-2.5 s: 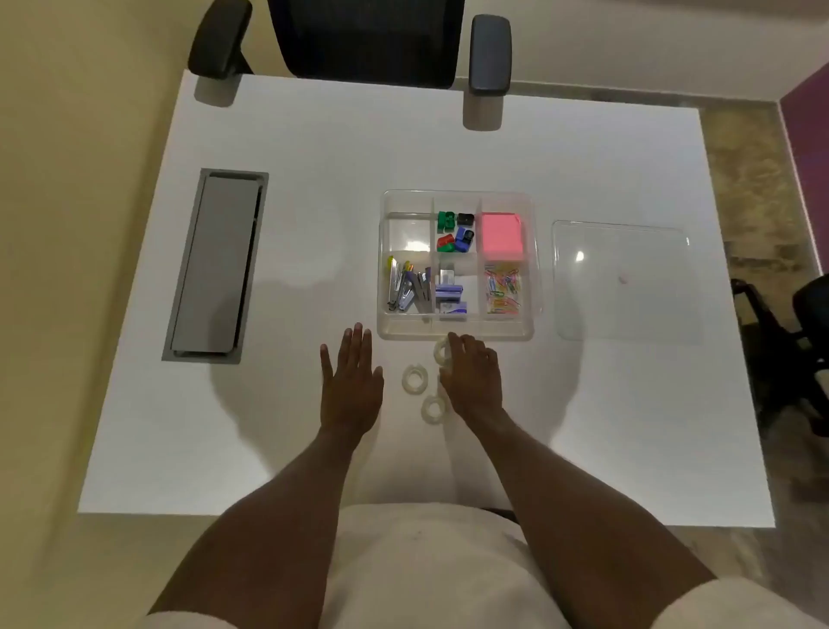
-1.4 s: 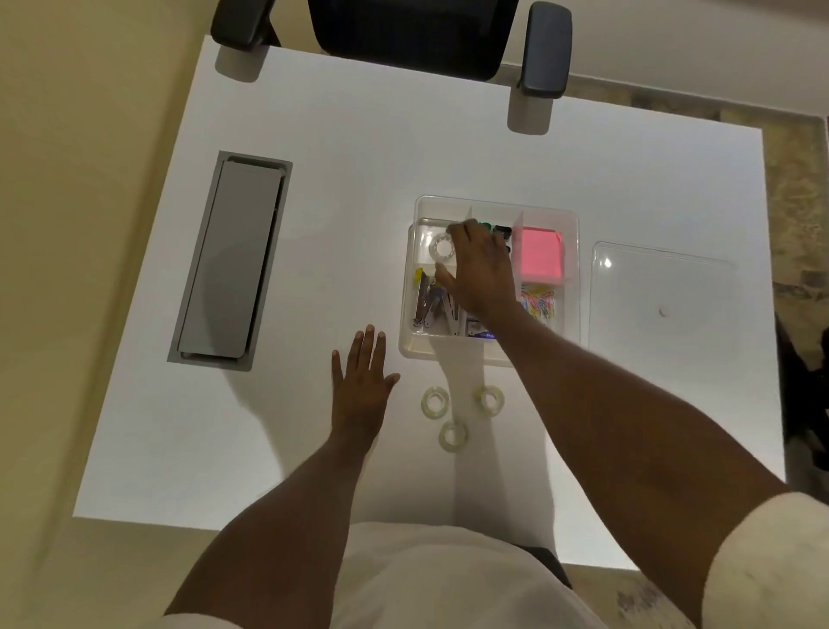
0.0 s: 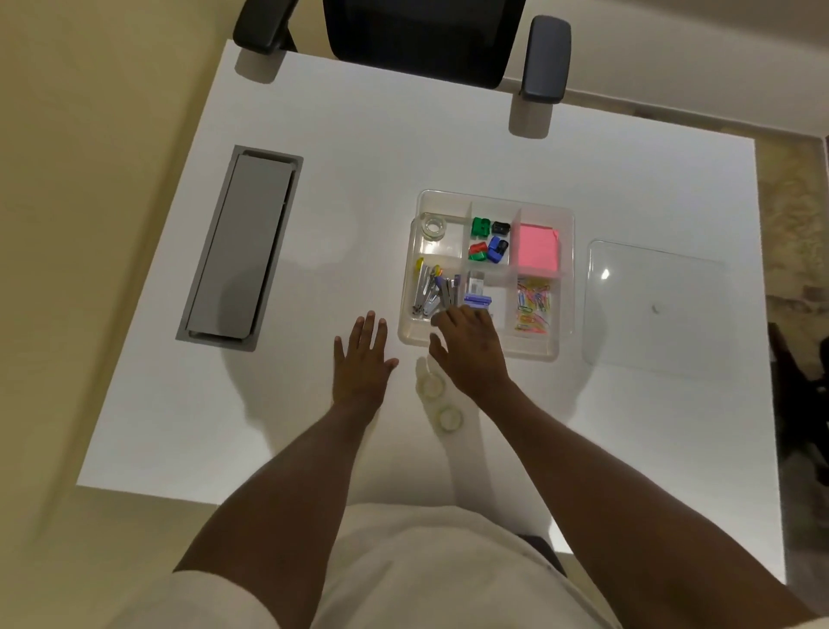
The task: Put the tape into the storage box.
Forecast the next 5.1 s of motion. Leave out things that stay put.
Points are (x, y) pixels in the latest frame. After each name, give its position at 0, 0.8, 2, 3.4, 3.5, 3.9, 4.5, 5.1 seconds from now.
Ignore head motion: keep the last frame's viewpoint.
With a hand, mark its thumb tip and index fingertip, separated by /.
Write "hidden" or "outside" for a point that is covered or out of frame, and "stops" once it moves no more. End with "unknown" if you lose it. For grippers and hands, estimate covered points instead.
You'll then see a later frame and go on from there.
clear tape roll: (431, 385) (424, 382) hidden (450, 226) stops
clear tape roll: (485, 385) (485, 385) (485, 385) (484, 388) (482, 388) (473, 365) (447, 226) (428, 233)
right hand: (435, 340)/(438, 328) (420, 400)/(430, 370) (459, 238)/(461, 223) (481, 410)/(492, 375) (480, 411)/(490, 378) (470, 383)/(480, 353) (443, 242)/(462, 221) (422, 242)/(445, 222)

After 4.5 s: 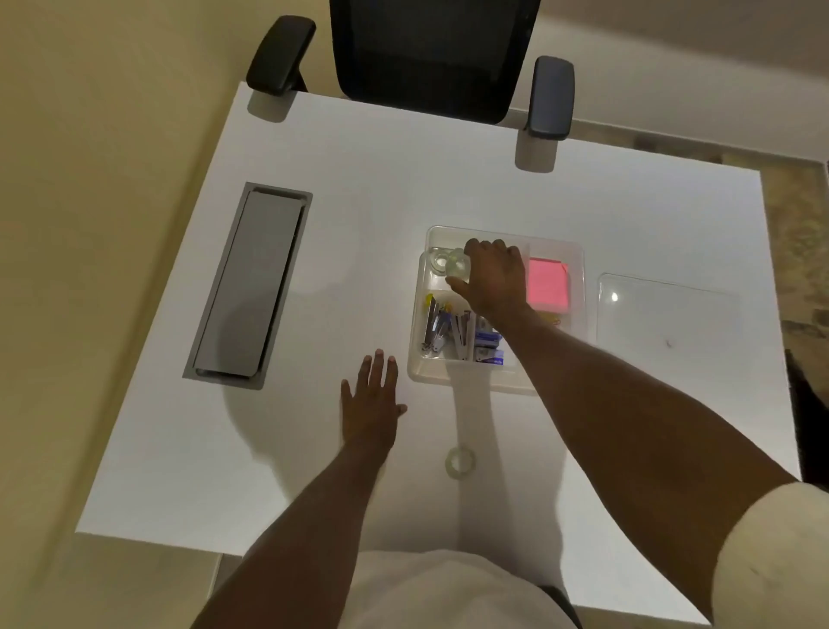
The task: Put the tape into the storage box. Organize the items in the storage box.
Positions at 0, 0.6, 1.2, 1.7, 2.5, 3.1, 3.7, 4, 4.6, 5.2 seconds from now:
clear tape roll: (457, 265) (438, 270) (439, 275) (439, 275) (439, 275) (439, 275) (439, 275) (439, 275) (439, 275) hidden
clear tape roll: (460, 462) (460, 462) (460, 462) (454, 466) (461, 407) (462, 274) (456, 273) (461, 277) (461, 277) hidden
left hand: (404, 403)/(388, 355) (404, 405)/(389, 356) (402, 405)/(389, 358) (398, 409)/(384, 363) (403, 408)/(389, 359) (403, 409)/(389, 357) (404, 410)/(390, 357) (403, 411)/(390, 357) (394, 333)/(394, 301) (437, 271)/(433, 251)
right hand: (453, 280)/(473, 260) (432, 278)/(455, 259) (445, 343)/(452, 333) (448, 484)/(460, 447) (451, 419)/(468, 386) (458, 288)/(476, 268) (452, 283)/(472, 269) (469, 303)/(476, 291) (477, 303)/(480, 283) (460, 293)/(462, 262)

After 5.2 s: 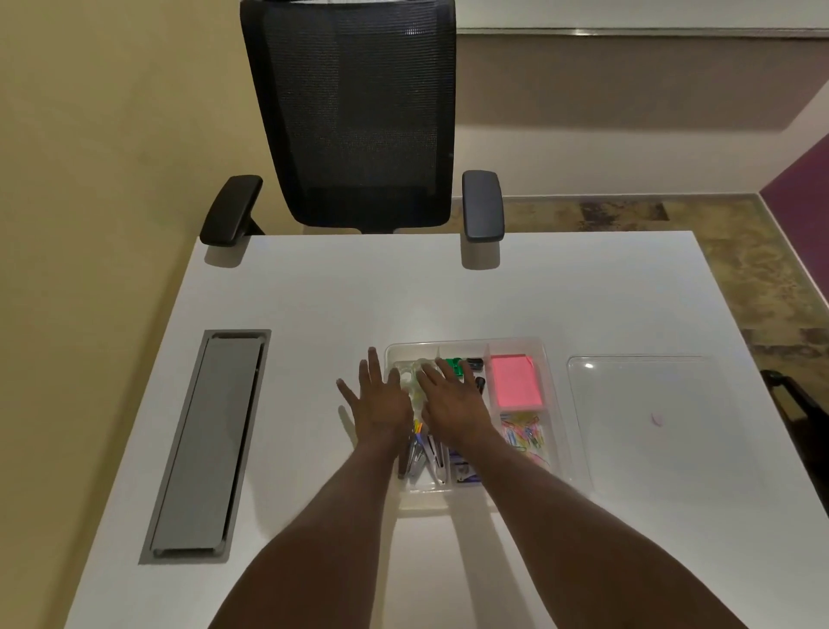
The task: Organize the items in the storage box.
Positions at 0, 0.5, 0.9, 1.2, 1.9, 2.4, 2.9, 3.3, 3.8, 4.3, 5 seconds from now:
left hand: (399, 391)/(394, 369) (417, 379)/(403, 365) (414, 385)/(404, 375) (416, 384)/(406, 369) (401, 399)/(397, 388) (406, 395)/(405, 395) (416, 398)/(412, 395) (416, 396)/(413, 401) (418, 391)/(414, 376) (407, 397)/(399, 381) (410, 482)/(400, 460)
right hand: (428, 409)/(424, 376) (410, 418)/(422, 373) (412, 412)/(425, 379) (411, 410)/(421, 373) (428, 403)/(432, 402) (424, 419)/(425, 411) (426, 411)/(427, 402) (429, 417)/(428, 396) (430, 404)/(426, 385) (428, 428)/(431, 393) (488, 482)/(491, 460)

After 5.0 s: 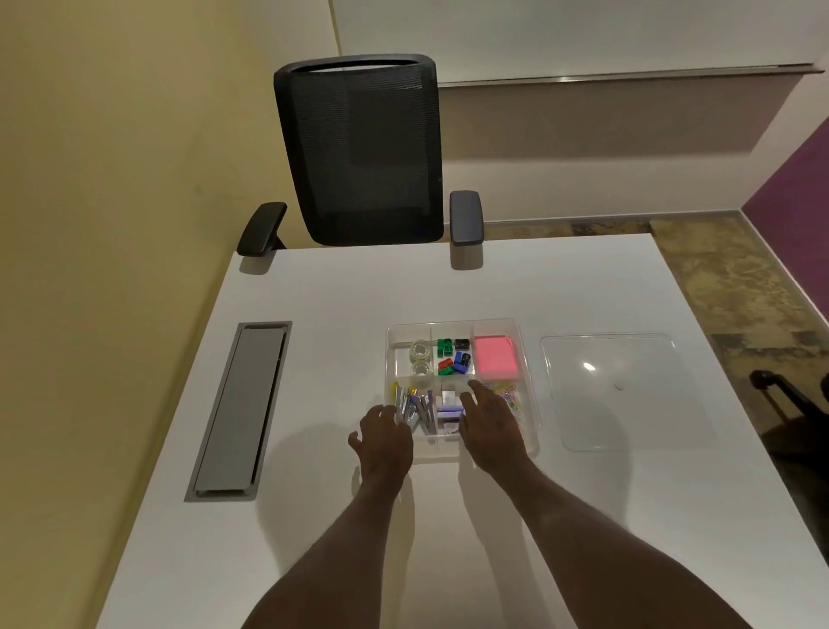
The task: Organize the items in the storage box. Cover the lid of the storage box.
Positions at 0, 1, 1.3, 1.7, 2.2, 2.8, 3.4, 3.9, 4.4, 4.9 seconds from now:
clear plastic lid: (619, 386) (619, 386) (619, 386) (617, 386) (626, 373) (567, 331) (476, 332) (460, 372) (463, 382) (458, 377)
left hand: (401, 424)/(394, 410) (581, 425)/(572, 412) (580, 400)/(561, 385) (570, 392)/(542, 372) (569, 377)/(546, 359) (481, 327)/(478, 313) (377, 344)/(387, 338) (381, 375)/(374, 368) (396, 383)/(389, 376) (390, 376)/(388, 373)
right hand: (466, 426)/(468, 407) (657, 420)/(653, 409) (664, 408)/(668, 387) (668, 389)/(680, 373) (693, 374)/(703, 358) (659, 329)/(654, 331) (592, 312)/(579, 319) (541, 362)/(554, 347) (535, 371)/(536, 366) (527, 368)/(529, 364)

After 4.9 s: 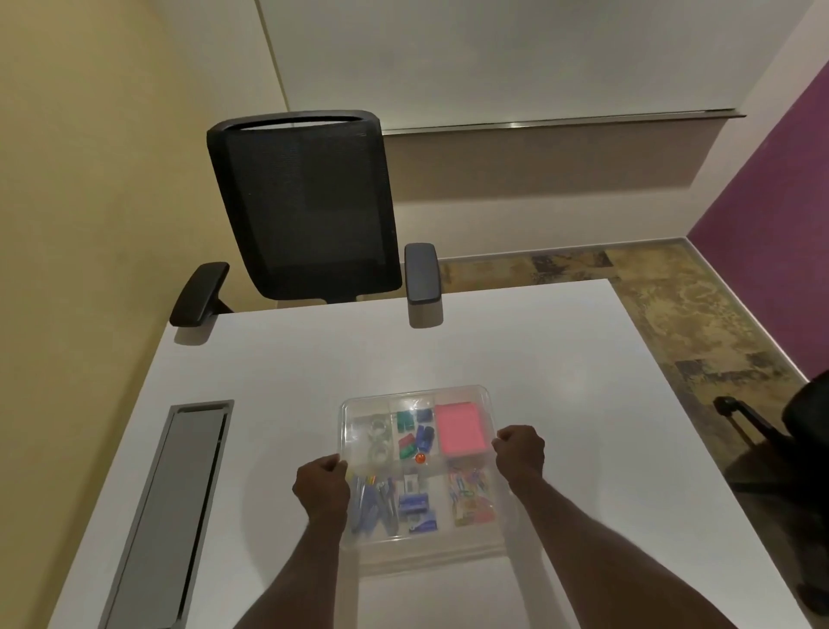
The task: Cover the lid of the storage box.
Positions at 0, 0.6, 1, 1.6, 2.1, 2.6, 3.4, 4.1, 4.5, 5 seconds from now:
left hand: (344, 468)/(342, 463) (343, 472)/(340, 467) (361, 429)/(339, 404) (383, 438)/(347, 398) (382, 443)/(347, 405) (382, 442)/(349, 405) (380, 476)/(354, 446) (381, 482)/(359, 450) (429, 537)/(401, 487) (420, 537)/(409, 489)
right hand: (496, 445)/(497, 439) (495, 442)/(498, 436) (455, 412)/(466, 384) (463, 417)/(466, 382) (470, 439)/(474, 422) (466, 467)/(476, 438) (464, 467)/(475, 438) (466, 467)/(472, 438) (427, 544)/(435, 492) (432, 559)/(428, 509)

